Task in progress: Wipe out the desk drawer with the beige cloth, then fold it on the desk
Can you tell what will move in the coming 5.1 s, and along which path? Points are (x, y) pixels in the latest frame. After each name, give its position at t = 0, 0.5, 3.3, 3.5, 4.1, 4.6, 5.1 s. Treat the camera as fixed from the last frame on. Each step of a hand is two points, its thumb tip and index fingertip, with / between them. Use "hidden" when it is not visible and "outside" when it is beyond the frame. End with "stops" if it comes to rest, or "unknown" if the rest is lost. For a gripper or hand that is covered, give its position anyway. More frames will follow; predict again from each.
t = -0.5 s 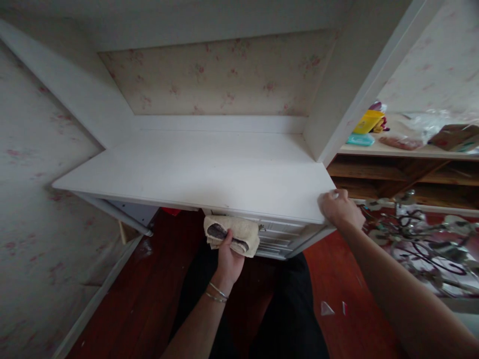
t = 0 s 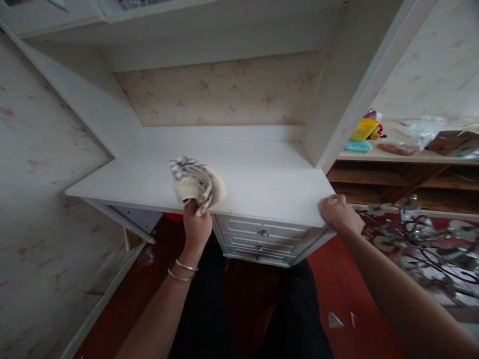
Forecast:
beige patterned cloth: (197, 184) (232, 185) stops
left hand: (208, 202)/(206, 192) (228, 199)/(246, 189) (196, 187)/(198, 184) stops

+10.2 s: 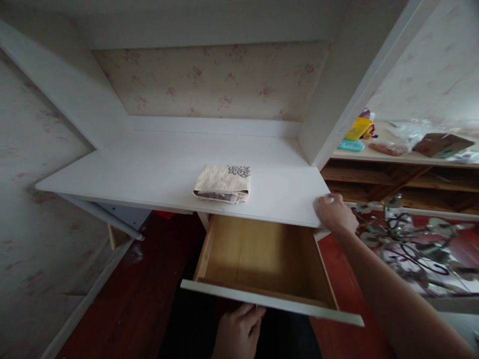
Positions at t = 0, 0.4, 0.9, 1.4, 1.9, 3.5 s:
beige patterned cloth: (223, 183) (223, 183) (223, 183) (221, 182) (228, 192) (277, 245)
white-fronted wooden desk drawer: (263, 267) (262, 276) (259, 292) (256, 314) (253, 313) (258, 311)

